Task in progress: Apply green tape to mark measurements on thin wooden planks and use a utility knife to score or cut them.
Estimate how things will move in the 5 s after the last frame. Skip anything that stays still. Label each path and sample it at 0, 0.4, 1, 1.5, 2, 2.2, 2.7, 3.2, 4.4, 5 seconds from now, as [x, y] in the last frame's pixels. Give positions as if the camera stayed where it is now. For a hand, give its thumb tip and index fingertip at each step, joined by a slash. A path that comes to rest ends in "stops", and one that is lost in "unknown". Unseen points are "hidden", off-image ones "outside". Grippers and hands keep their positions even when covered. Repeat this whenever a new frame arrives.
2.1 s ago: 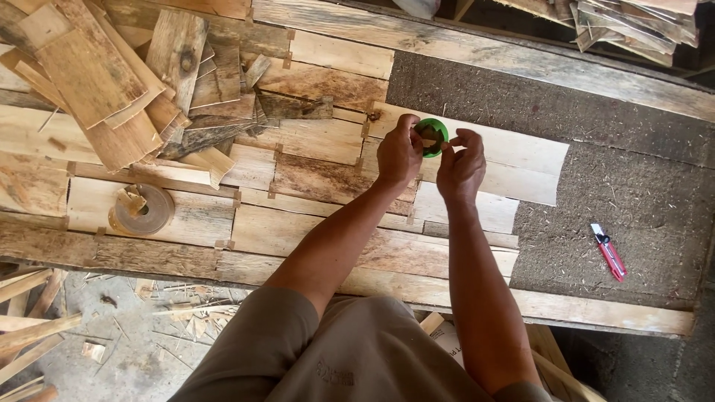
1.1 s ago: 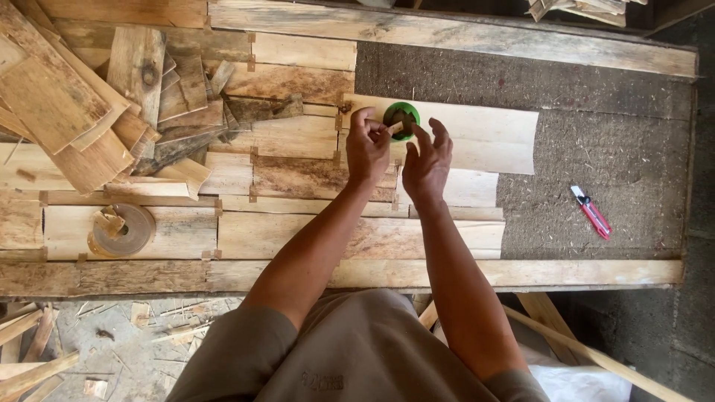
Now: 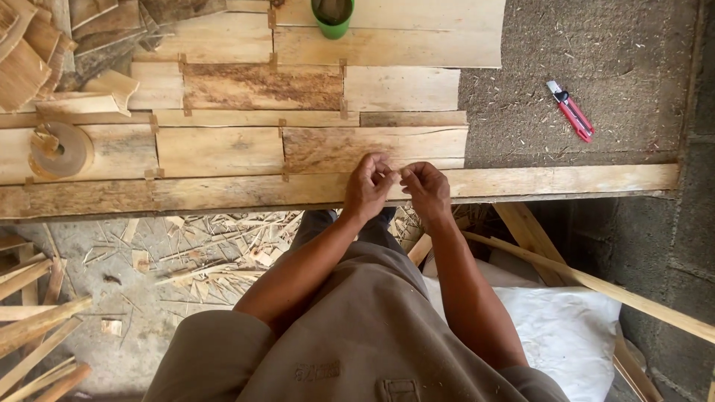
small piece of brown tape: [397, 174] [471, 191] [410, 152] [373, 118] [370, 117] [370, 117] [369, 115] [367, 112] stops
left hand: [396, 174]/[387, 157] [380, 164]/[380, 151] [375, 153]/[353, 120] [373, 147]/[355, 118] [371, 145]/[362, 117] [371, 144]/[363, 115] [371, 143]/[362, 112] [369, 144]/[361, 117] [370, 141]/[350, 115] [371, 140]/[350, 112]
right hand: [404, 171]/[403, 172] [470, 189]/[469, 191] [410, 149]/[411, 151] [371, 119]/[375, 118] [367, 113]/[372, 114] [369, 113]/[372, 114] [370, 111]/[376, 107] [363, 107]/[380, 104] [360, 103]/[380, 94] [364, 102]/[382, 96]

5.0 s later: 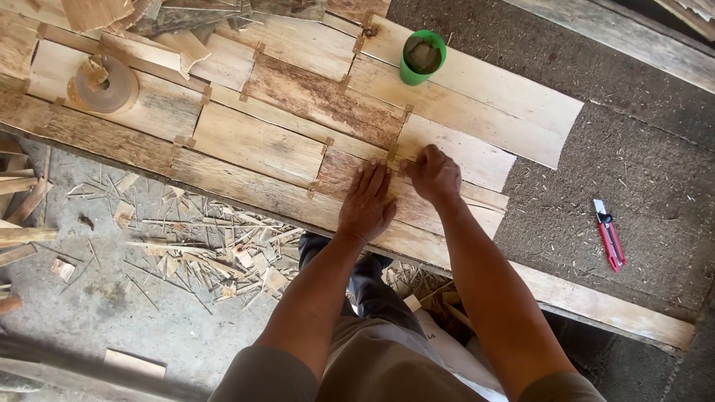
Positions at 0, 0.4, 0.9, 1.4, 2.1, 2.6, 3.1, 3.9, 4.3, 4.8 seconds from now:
small piece of brown tape: [397, 166] [396, 165] [396, 168] [386, 148] stops
small piece of brown tape: hidden hidden hidden hidden hidden hidden hidden hidden [102, 82] [115, 74]
left hand: [397, 200]/[386, 166] [397, 199]/[387, 167] [397, 199]/[387, 167] [397, 201]/[388, 167] [335, 160]/[300, 133] [328, 159]/[297, 128] [135, 112]/[136, 112] [94, 73]/[84, 78] [85, 72]/[87, 75] [126, 62]/[116, 59]
right hand: [402, 160]/[422, 161] [399, 168]/[421, 161] [402, 166]/[423, 167] [400, 190]/[413, 165] [400, 200]/[406, 172] [389, 209]/[401, 183] [386, 216]/[395, 194] [385, 214]/[403, 194] [386, 214]/[403, 194] [359, 167]/[370, 145]

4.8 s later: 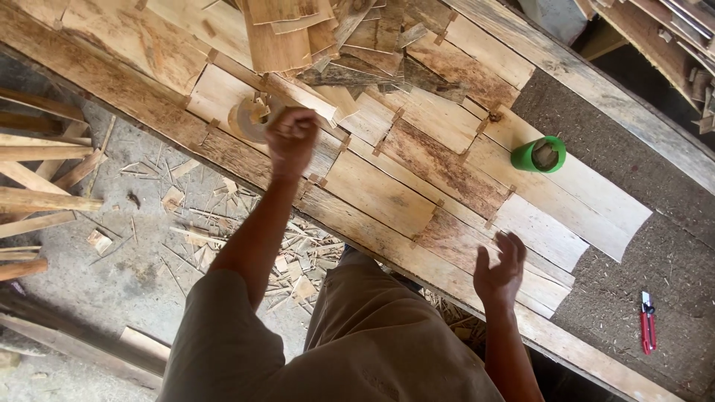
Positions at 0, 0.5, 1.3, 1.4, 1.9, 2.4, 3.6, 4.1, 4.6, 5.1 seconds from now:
small piece of brown tape: [306, 125] [463, 193] [555, 162] [558, 158] [549, 160] [552, 162] [557, 156] [552, 161] [514, 169] [456, 207]
left hand: [316, 116]/[316, 115] [469, 204]/[470, 183] [553, 164]/[559, 147] [555, 158]/[559, 143] [557, 160]/[525, 138] [556, 157]/[520, 141] [560, 146]/[566, 125] [551, 150]/[557, 135] [509, 168]/[503, 146] [432, 231]/[435, 214]
right hand: [483, 249]/[499, 235] [471, 204]/[466, 189] [555, 170]/[555, 169] [560, 166]/[560, 164] [558, 168]/[580, 167] [560, 177]/[579, 175] [563, 158]/[562, 165] [561, 165]/[558, 167] [520, 172]/[516, 174] [462, 207]/[463, 206]

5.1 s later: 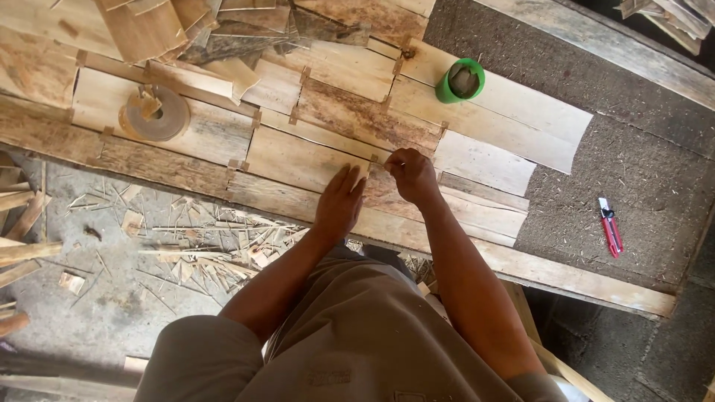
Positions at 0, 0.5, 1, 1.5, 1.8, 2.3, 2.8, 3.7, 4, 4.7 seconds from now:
small piece of brown tape: [383, 166] [373, 165] [371, 166] [370, 163] [368, 162] [369, 163] [367, 160] [370, 156] [363, 158] [363, 158]
left hand: [363, 197]/[362, 179] [364, 203]/[362, 179] [358, 203]/[361, 183] [355, 201]/[359, 183] [356, 200]/[359, 180] [355, 200]/[360, 174] [352, 199]/[364, 169] [356, 199]/[362, 168] [361, 199]/[353, 156] [362, 196]/[354, 158]
right hand: [388, 165]/[390, 164] [375, 162]/[378, 161] [369, 160]/[375, 160] [374, 157]/[379, 156] [362, 155]/[382, 155] [361, 154]/[381, 156] [361, 154]/[381, 155] [367, 148]/[384, 155] [364, 159]/[386, 146] [477, 219]/[481, 215]

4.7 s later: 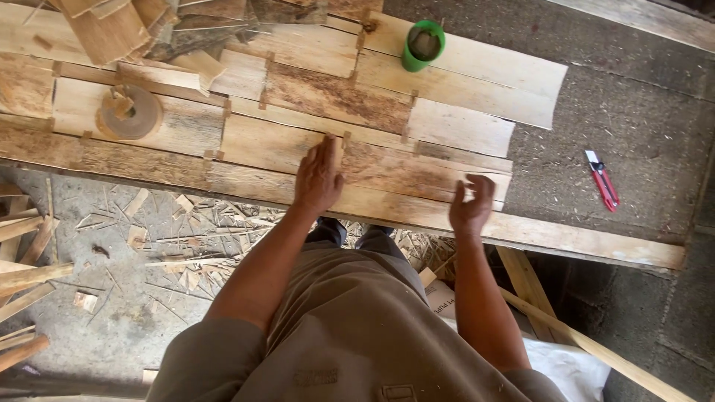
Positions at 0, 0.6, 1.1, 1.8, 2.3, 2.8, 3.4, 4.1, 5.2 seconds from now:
red utility knife: [602, 181] [602, 181] [602, 181] [602, 181] [601, 163] [538, 152] [364, 100] [346, 101] [443, 65]
left hand: [343, 172]/[328, 134] [351, 227]/[320, 201] [340, 258]/[307, 247] [344, 243]/[339, 242] [325, 179]/[316, 154] [324, 151]/[309, 124] [316, 143]/[301, 117] stops
right hand: [462, 180]/[465, 174] [559, 202]/[574, 196] [556, 178]/[576, 174] [577, 178]/[592, 168] [596, 178]/[626, 175] [529, 153]/[528, 153] [350, 134]/[374, 83] [325, 130]/[354, 86] [442, 61]/[465, 33]

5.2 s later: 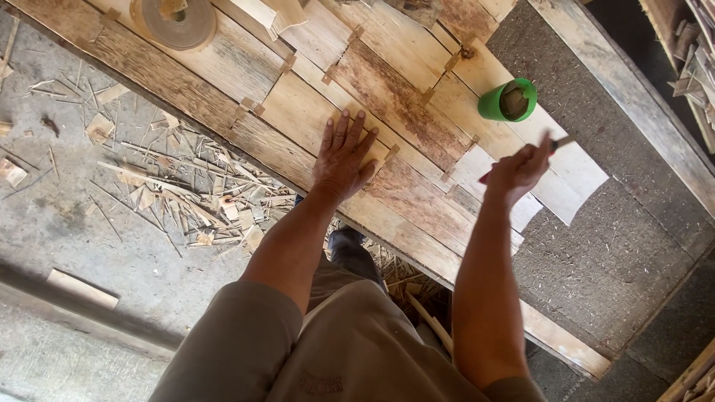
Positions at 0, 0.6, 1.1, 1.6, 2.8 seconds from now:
green plastic cup: [508, 100] [512, 101] [424, 141] [406, 145] [426, 162]
red utility knife: [534, 157] [558, 96] [462, 122] [441, 129] [538, 304]
left hand: [375, 159]/[375, 125] [377, 161]/[376, 125] [379, 157]/[379, 123] [378, 156]/[378, 122] [388, 228]/[383, 184]
right hand: [537, 156]/[571, 144] [494, 114]/[544, 95] [413, 157]/[447, 120] [391, 165]/[426, 127] [533, 301]/[533, 293]

